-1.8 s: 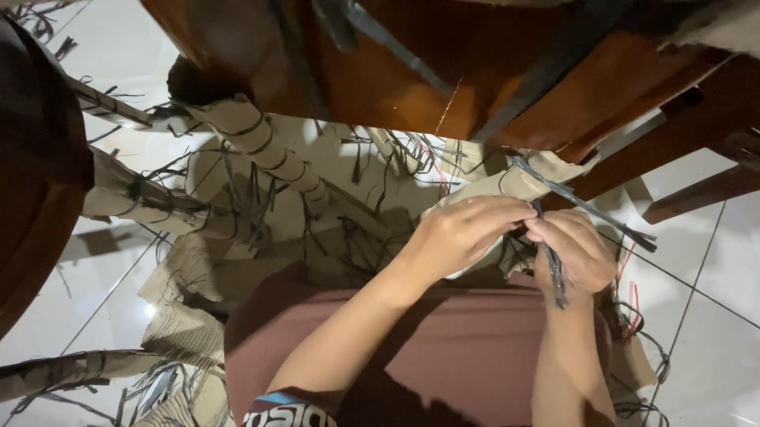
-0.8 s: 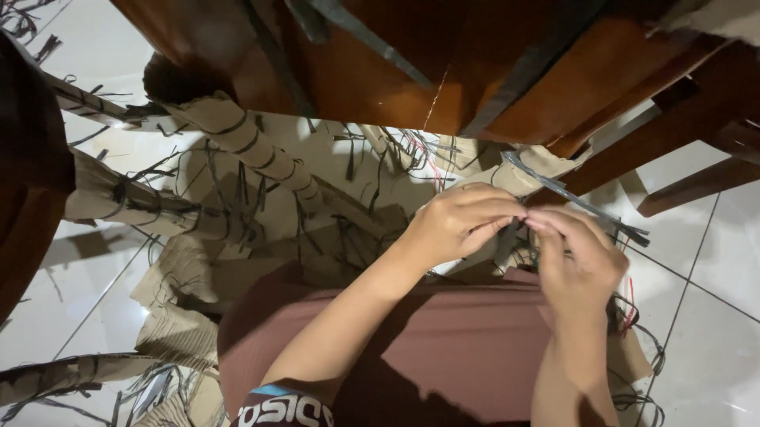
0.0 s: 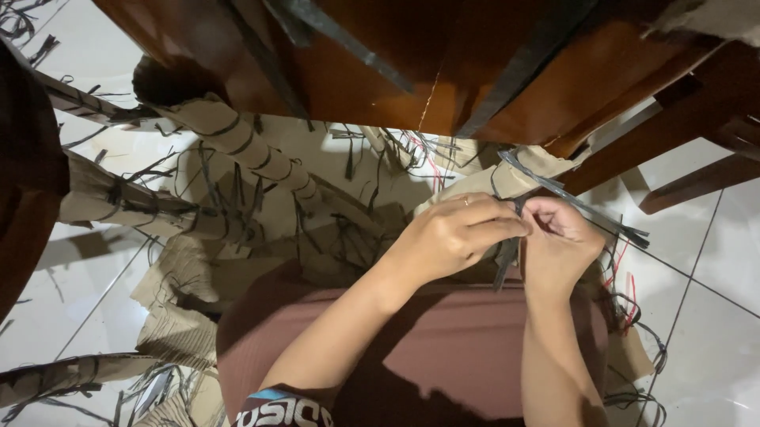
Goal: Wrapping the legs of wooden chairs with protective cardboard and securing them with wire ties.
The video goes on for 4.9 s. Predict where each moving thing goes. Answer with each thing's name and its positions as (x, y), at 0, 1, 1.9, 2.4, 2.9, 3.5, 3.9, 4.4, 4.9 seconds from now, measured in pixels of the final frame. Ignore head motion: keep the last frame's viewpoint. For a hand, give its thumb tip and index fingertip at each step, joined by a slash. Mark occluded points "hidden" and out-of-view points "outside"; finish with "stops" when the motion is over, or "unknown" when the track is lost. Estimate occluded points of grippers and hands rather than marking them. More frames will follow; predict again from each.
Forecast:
dark grey raffia tie: (518, 219) (513, 212) (506, 205) (509, 199) (511, 200) (517, 219) (511, 210) (515, 210) (508, 214)
left hand: (514, 220)/(524, 230) (511, 222)/(513, 225) (473, 186)/(482, 217) (448, 163)/(464, 186) (503, 206)/(500, 194) (508, 212)/(506, 203) (511, 209)/(502, 207) (490, 205)/(507, 213) (507, 207)/(506, 210)
right hand: (519, 203)/(520, 205) (524, 208)/(529, 218) (547, 203)/(535, 238) (556, 189)/(534, 219) (555, 205)/(542, 236) (530, 251)/(529, 240) (513, 243)/(516, 242) (511, 233)/(516, 225) (517, 210)/(519, 209)

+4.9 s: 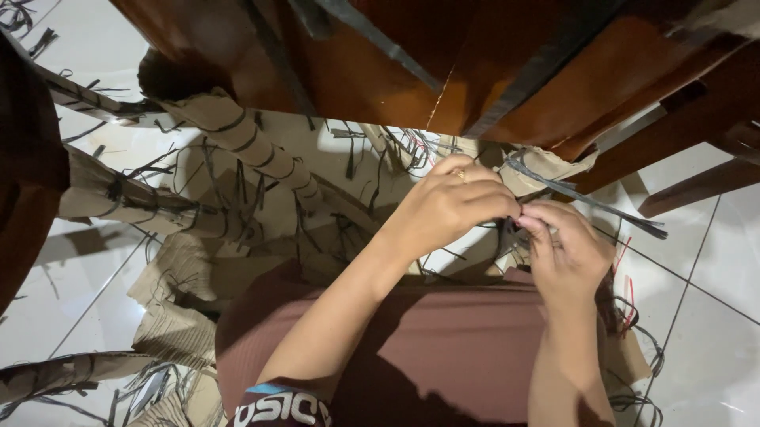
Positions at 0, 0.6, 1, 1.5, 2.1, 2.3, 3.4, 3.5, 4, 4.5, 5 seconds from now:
left hand: (512, 209)/(510, 212) (503, 218)/(514, 193) (499, 253)/(522, 198) (496, 236)/(508, 185) (505, 214)/(496, 169) (511, 219)/(500, 172) (470, 208)/(425, 224) (470, 217)/(414, 240) (451, 224)/(408, 263) (452, 217)/(400, 257) (478, 259)/(494, 224)
right hand: (521, 212)/(523, 211) (521, 206)/(533, 205) (523, 211)/(520, 209) (529, 204)/(517, 210) (532, 207)/(521, 219) (527, 210)/(520, 217) (519, 237)/(534, 251) (514, 239)/(522, 251) (486, 229)/(495, 215) (462, 228)/(464, 226) (518, 257)/(513, 251)

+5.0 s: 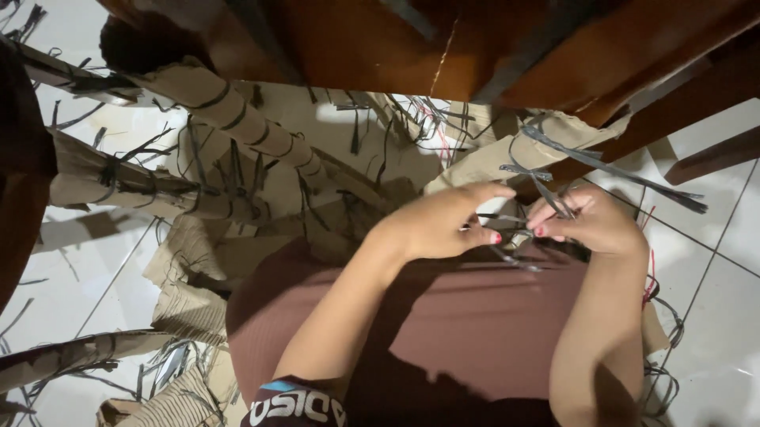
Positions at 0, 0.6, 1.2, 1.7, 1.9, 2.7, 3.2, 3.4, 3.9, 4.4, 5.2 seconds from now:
dark grey raffia tie: (513, 222) (479, 205) (489, 188) (463, 154) (462, 154) (490, 198) (489, 198) (489, 196) (491, 200) (484, 203) (473, 182)
left hand: (494, 237)/(510, 198) (425, 197)/(430, 197) (411, 177)/(403, 147) (459, 162)/(453, 136) (446, 166)/(447, 160) (481, 212)/(497, 206) (480, 205)/(491, 206) (477, 204)/(486, 207) (483, 206)/(479, 217) (482, 213)/(478, 216) (429, 134)/(429, 153)
right hand: (536, 232)/(531, 225) (540, 221)/(525, 208) (573, 194)/(569, 206) (522, 169)/(528, 193) (512, 179)/(516, 185) (494, 231)/(487, 229) (500, 204)/(495, 198) (495, 206)/(492, 193) (499, 195)/(499, 182) (501, 194)/(493, 195) (483, 212)/(473, 219)

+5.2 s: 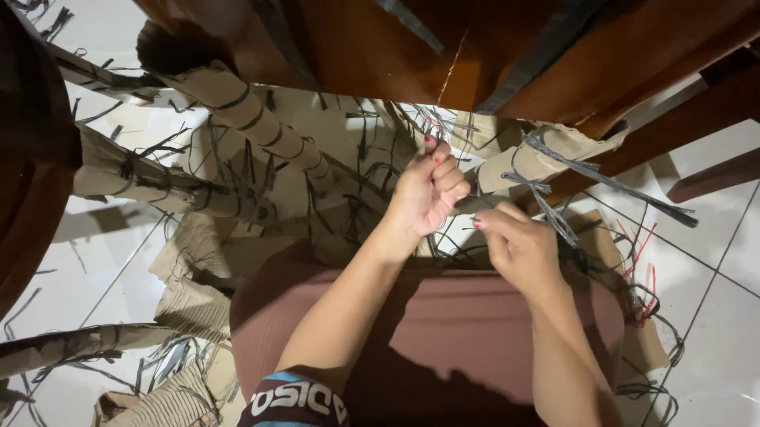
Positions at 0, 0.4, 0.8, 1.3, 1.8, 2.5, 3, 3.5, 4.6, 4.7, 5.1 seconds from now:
dark grey raffia tie: (476, 192) (485, 188) (493, 190) (492, 196) (488, 203) (494, 196) (495, 195) (494, 195) (486, 199) stops
left hand: (435, 144)/(434, 163) (431, 141)/(432, 157) (484, 194)/(483, 190) (492, 195)/(493, 187) (486, 201)/(492, 189) (493, 207)/(497, 193) (489, 207)/(490, 193) (486, 205)/(487, 191) (482, 203)/(486, 188) (486, 203)/(485, 187) (487, 198)/(489, 189)
right hand: (484, 222)/(475, 228) (502, 196)/(507, 199) (516, 193)/(521, 195) (494, 216)/(491, 210) (479, 224)/(477, 212) (495, 208)/(488, 203) (503, 204)/(501, 203) (506, 207)/(506, 206) (493, 198)/(491, 194) (497, 198)/(491, 193) (489, 211)/(491, 197)

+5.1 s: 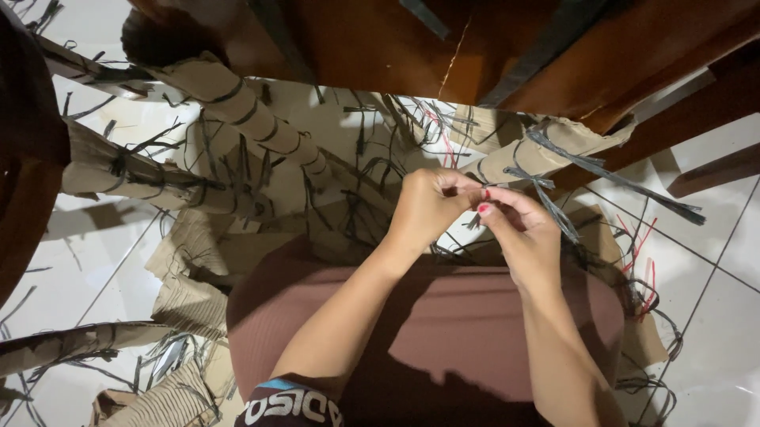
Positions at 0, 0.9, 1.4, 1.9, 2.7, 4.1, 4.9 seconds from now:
dark grey raffia tie: hidden hidden hidden hidden (384, 182) (466, 161) (468, 210)
left hand: (487, 192)/(489, 183) (461, 177)/(461, 180) (430, 156)/(422, 144) (369, 159)/(359, 186) (358, 193)/(373, 199) (458, 168)/(459, 162) (464, 211)/(477, 210)
right hand: (489, 205)/(491, 191) (521, 201)/(521, 194) (511, 208)/(506, 200) (426, 224)/(435, 234) (388, 177)/(384, 175) (510, 173)/(518, 170) (471, 222)/(469, 217)

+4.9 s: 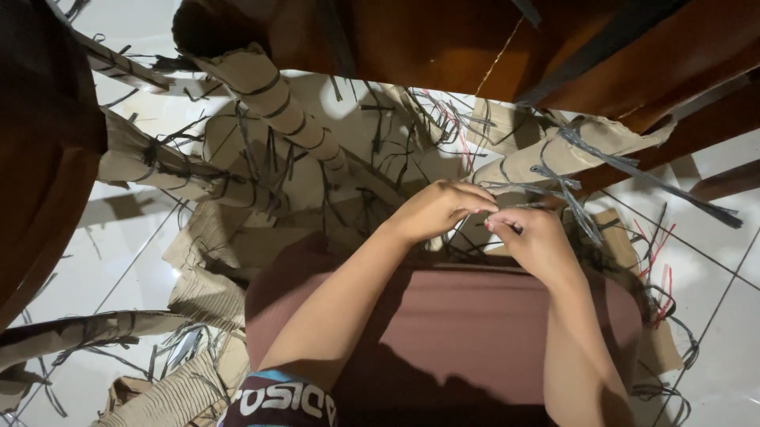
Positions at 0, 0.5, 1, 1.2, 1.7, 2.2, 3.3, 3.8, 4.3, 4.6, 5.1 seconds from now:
dark grey raffia tie: (487, 213) (482, 200) (478, 198) (477, 200) (479, 200) (475, 201) (485, 189) (488, 194) (485, 200) (488, 203) (497, 196)
left hand: (484, 214)/(497, 213) (487, 207)/(487, 206) (480, 192)/(480, 183) (480, 191)/(479, 180) (484, 202)/(482, 209) (457, 178)/(465, 198) (473, 188)/(467, 200) (487, 192)/(487, 190) (491, 191)/(489, 190) (489, 191)/(488, 200) (491, 202)/(490, 190)
right hand: (490, 225)/(488, 220) (489, 212)/(491, 204) (484, 206)/(478, 204) (481, 208)/(480, 206) (479, 217)/(474, 214) (487, 208)/(489, 201) (509, 199)/(511, 202) (514, 202)/(511, 199) (502, 213)/(495, 209) (492, 215)/(490, 199) (500, 196)/(503, 192)

